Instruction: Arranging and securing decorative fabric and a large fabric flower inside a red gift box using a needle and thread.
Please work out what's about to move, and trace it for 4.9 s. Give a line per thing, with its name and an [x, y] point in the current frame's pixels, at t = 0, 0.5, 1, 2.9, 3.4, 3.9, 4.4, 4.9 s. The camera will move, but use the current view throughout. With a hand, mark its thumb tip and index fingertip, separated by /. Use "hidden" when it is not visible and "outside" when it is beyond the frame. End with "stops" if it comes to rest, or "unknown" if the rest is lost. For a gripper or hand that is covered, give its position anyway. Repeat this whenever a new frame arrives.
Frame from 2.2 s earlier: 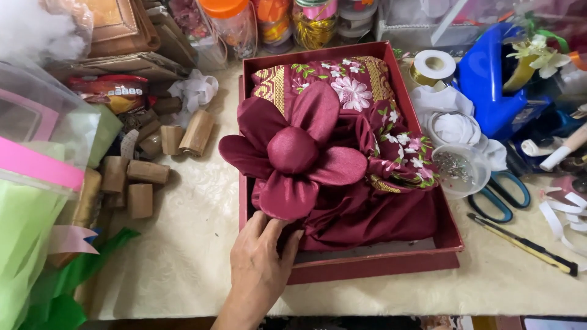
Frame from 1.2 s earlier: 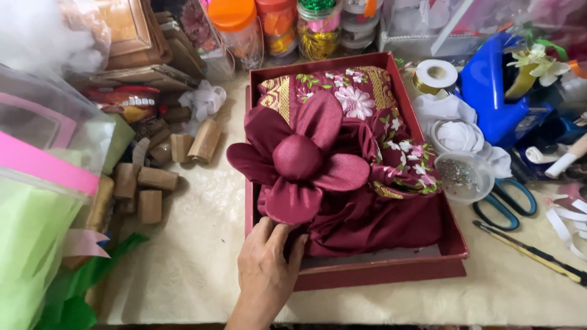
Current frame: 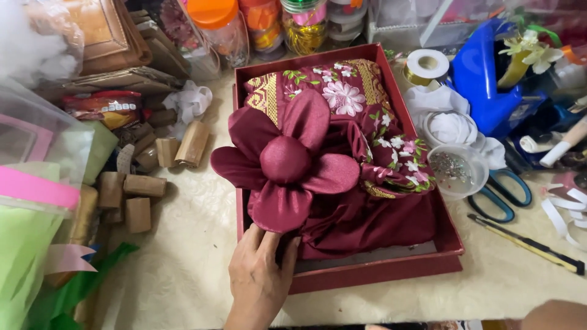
maroon satin fabric: [358, 225] [358, 225] [358, 225] [358, 225] [358, 225] [352, 229] [343, 229] [321, 235]
left hand: [293, 234]/[288, 225] [294, 238]/[287, 233] outside/[355, 329] outside/[343, 324] [289, 270]/[285, 263] [273, 227]/[269, 225] [283, 227]/[278, 215] [308, 243]/[292, 219]

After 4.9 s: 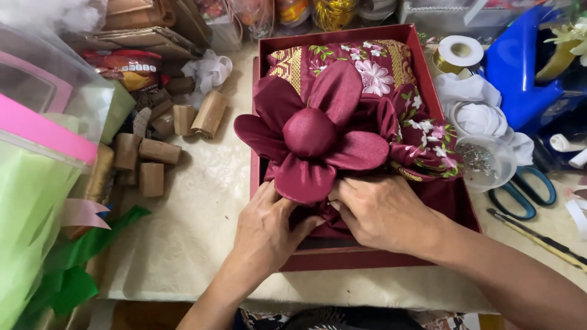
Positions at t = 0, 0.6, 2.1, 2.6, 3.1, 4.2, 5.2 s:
maroon satin fabric: [335, 215] [329, 219] [333, 216] [331, 220] [330, 220] [347, 213] [353, 201]
left hand: [323, 220]/[308, 195] [302, 214]/[296, 195] [303, 209]/[305, 205] [304, 208]/[304, 208] [303, 204]/[308, 200] [300, 209]/[293, 203] [295, 203]/[291, 201]
right hand: [334, 203]/[345, 201] [338, 202]/[343, 202] [342, 211]/[354, 213] [338, 206]/[342, 205] [334, 205]/[334, 197] [374, 201]/[381, 203] [347, 246]/[347, 249]

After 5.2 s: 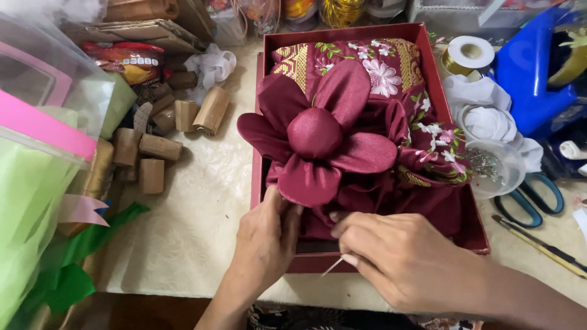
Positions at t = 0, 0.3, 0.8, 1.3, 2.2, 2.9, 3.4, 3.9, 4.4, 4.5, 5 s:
thin metal pin: [332, 267] [325, 265] [326, 281] [329, 249] [375, 240] [361, 253] [355, 251] [345, 256] [338, 256] stops
maroon satin fabric: [356, 204] [357, 201] [358, 208] [355, 200] [356, 213] [347, 208] [343, 217] [337, 222] [321, 221] stops
left hand: [297, 204]/[292, 202] [311, 204]/[306, 189] [299, 200]/[288, 195] [314, 199]/[300, 197] [331, 216]/[341, 209] [355, 233]/[335, 205] [326, 214]/[315, 216] [318, 214]/[302, 220] [279, 223]/[279, 221] [275, 215]/[275, 213] [301, 196]/[286, 181]
right hand: [350, 252]/[349, 255] [340, 253]/[338, 251] [340, 264]/[339, 260] [345, 238]/[342, 233] [393, 226]/[396, 233] [370, 235]/[368, 242] [362, 234]/[371, 243] [355, 242]/[361, 245] [347, 243]/[352, 245] [346, 243]/[351, 245] [345, 246]/[347, 244]

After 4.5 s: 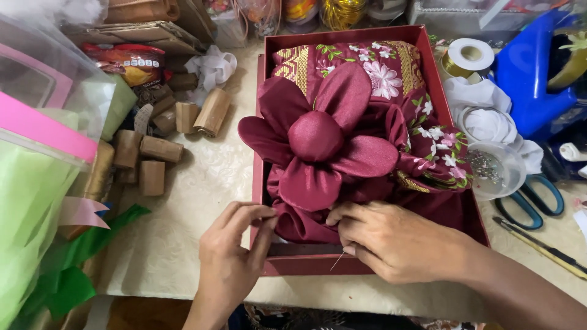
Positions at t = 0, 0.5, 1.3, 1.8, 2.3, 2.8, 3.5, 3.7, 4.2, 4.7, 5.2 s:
thin metal pin: [337, 261] [338, 264] [337, 261] [337, 261] [337, 260] [336, 259] [329, 241] [329, 243] [327, 254] [374, 225] [363, 210]
maroon satin fabric: [320, 225] [321, 226] [319, 224] [320, 225] [321, 225] [322, 226] [323, 224] [325, 224] [349, 200] [355, 215] [353, 220]
left hand: [275, 219]/[276, 217] [302, 199]/[286, 184] [274, 197]/[274, 186] [290, 193]/[282, 184] [291, 208]/[289, 208] [303, 208]/[291, 202] [296, 206]/[311, 204] [304, 216]/[308, 209] [325, 213]/[314, 204] [321, 209]/[321, 194] [326, 210]/[332, 200]
right hand: [346, 247]/[351, 248] [345, 250]/[347, 247] [345, 247]/[351, 248] [347, 246]/[351, 248] [345, 246]/[351, 248] [347, 245]/[349, 247] [343, 228]/[342, 233] [344, 230]/[342, 235] [340, 242]/[335, 237] [394, 219]/[390, 216] [384, 205]/[387, 213]

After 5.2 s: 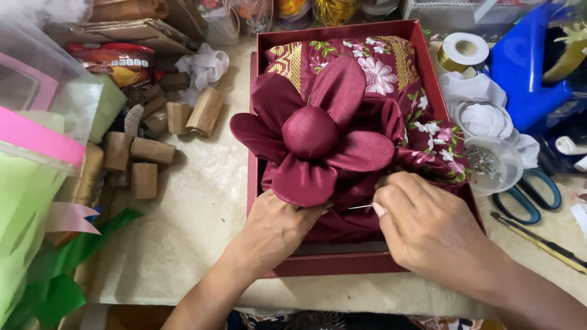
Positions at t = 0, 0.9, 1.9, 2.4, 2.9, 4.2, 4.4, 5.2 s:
thin metal pin: [360, 207] [345, 226] [339, 223] [402, 235] [365, 225] [363, 220] [355, 213] [348, 217]
maroon satin fabric: [350, 218] [344, 209] [342, 209] [362, 211] [354, 212] [353, 209] [353, 209] [346, 210]
left hand: [323, 208]/[329, 198] [321, 220]/[335, 212] [325, 222]/[330, 222] [324, 214]/[327, 212] [312, 212]/[327, 216] [323, 214]/[328, 203] [320, 213]/[326, 198] [320, 210]/[325, 194]
right hand: [382, 201]/[385, 210] [363, 215]/[361, 214] [363, 208]/[357, 212] [416, 225]/[409, 226] [384, 219]/[383, 216] [383, 215]/[381, 209] [376, 208]/[379, 209] [367, 217]/[375, 224]

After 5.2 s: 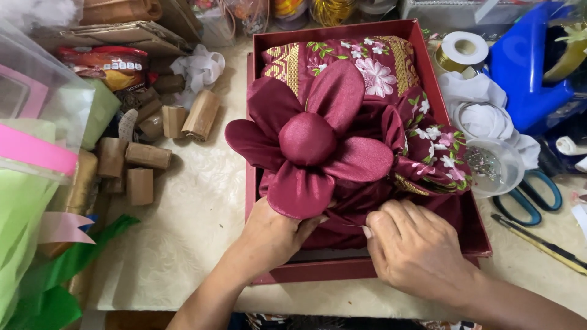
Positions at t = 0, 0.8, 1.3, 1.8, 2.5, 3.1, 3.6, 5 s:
thin metal pin: [351, 224] [354, 225] [356, 228] [350, 223] [346, 216] [344, 214] [345, 214] hidden
maroon satin fabric: [349, 215] [351, 217] [350, 218] [344, 219] [340, 225] [339, 226] [339, 225] [344, 228]
left hand: [322, 216]/[327, 199] [327, 215]/[312, 201] [326, 211]/[316, 194] [326, 212]/[314, 198] [325, 212]/[316, 198] [326, 212]/[316, 198] [327, 214]/[318, 201] [317, 208]/[310, 195]
right hand: [371, 224]/[379, 231] [380, 233]/[384, 241] [377, 234]/[382, 241] [365, 233]/[373, 244] [361, 228]/[364, 233] [361, 222]/[363, 230] [360, 222]/[362, 228] [378, 207]/[337, 192]

